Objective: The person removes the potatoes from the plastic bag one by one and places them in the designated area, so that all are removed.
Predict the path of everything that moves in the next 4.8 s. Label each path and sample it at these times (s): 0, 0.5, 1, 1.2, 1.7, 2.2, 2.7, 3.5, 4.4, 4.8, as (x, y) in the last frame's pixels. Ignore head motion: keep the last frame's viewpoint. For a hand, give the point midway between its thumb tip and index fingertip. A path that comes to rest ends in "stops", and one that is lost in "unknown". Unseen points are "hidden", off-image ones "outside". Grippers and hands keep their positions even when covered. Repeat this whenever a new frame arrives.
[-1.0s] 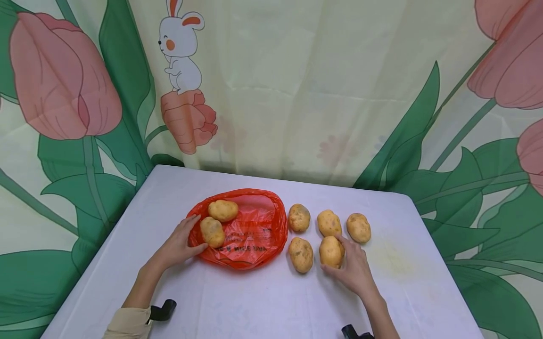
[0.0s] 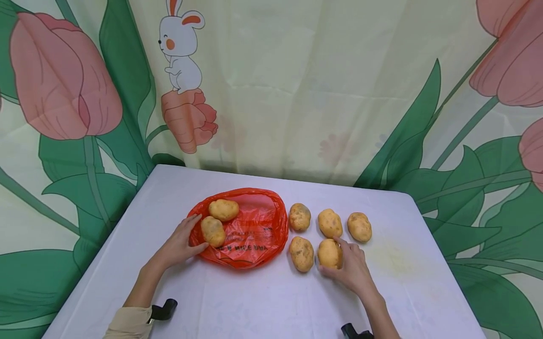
right hand: (330, 254) (321, 242) (295, 237) (283, 236) (263, 234) (243, 233) (228, 232) (217, 233) stops

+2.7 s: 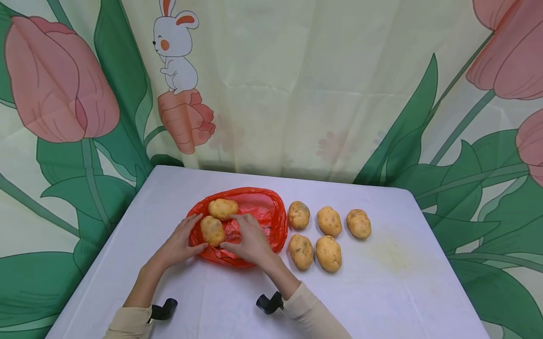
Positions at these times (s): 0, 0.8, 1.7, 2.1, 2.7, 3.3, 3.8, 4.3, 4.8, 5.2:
yellow potato with brown patches: (212, 231) (212, 231) (213, 232) (214, 233) (222, 237) (236, 246) (252, 251) (272, 247) (292, 243) (311, 242)
right hand: (227, 232) (216, 233) (212, 234) (213, 234) (222, 239) (238, 248) (256, 254) (276, 251) (296, 247) (315, 246)

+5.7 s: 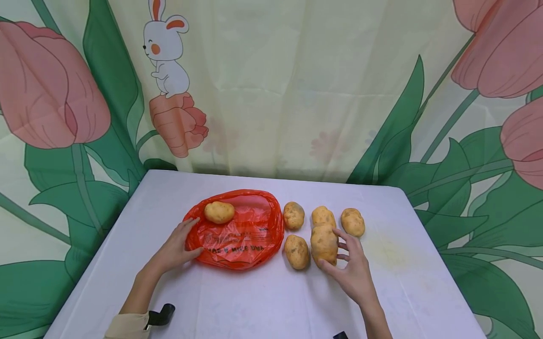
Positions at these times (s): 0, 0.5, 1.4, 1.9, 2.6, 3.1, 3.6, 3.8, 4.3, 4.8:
yellow potato with brown patches: (324, 243) (343, 244) (355, 253) stops
right hand: (329, 246) (348, 246) (362, 256) (363, 259) (355, 250) (327, 243) (302, 238) (292, 238) (268, 234) (252, 230)

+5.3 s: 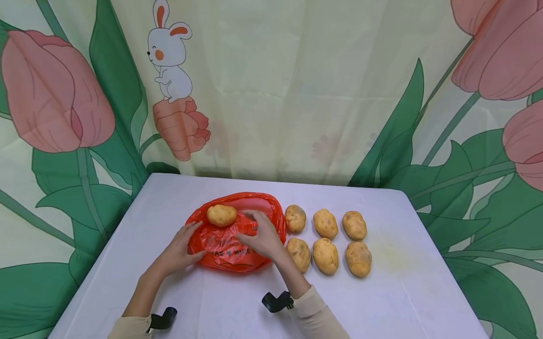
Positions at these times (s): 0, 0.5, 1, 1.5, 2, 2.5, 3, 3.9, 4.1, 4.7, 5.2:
yellow potato: (221, 215) (221, 215) (221, 215) (221, 216) (220, 216) (219, 218) (221, 220) (227, 221) (229, 222) (236, 233) (244, 243)
right hand: (241, 224) (234, 221) (228, 216) (224, 216) (222, 217) (222, 218) (224, 220) (232, 224) (233, 226) (241, 238) (250, 248)

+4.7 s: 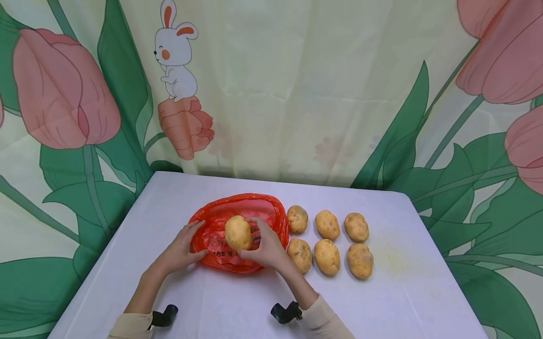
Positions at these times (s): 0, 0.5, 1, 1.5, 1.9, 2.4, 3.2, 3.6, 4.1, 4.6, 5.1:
yellow potato: (238, 233) (246, 243) (259, 249) (275, 251) (292, 249) (314, 251) (353, 253) (373, 252) (390, 256) (392, 261) (389, 261)
right hand: (243, 237) (252, 247) (265, 255) (282, 258) (298, 256) (322, 258) (361, 258) (381, 258) (399, 263) stops

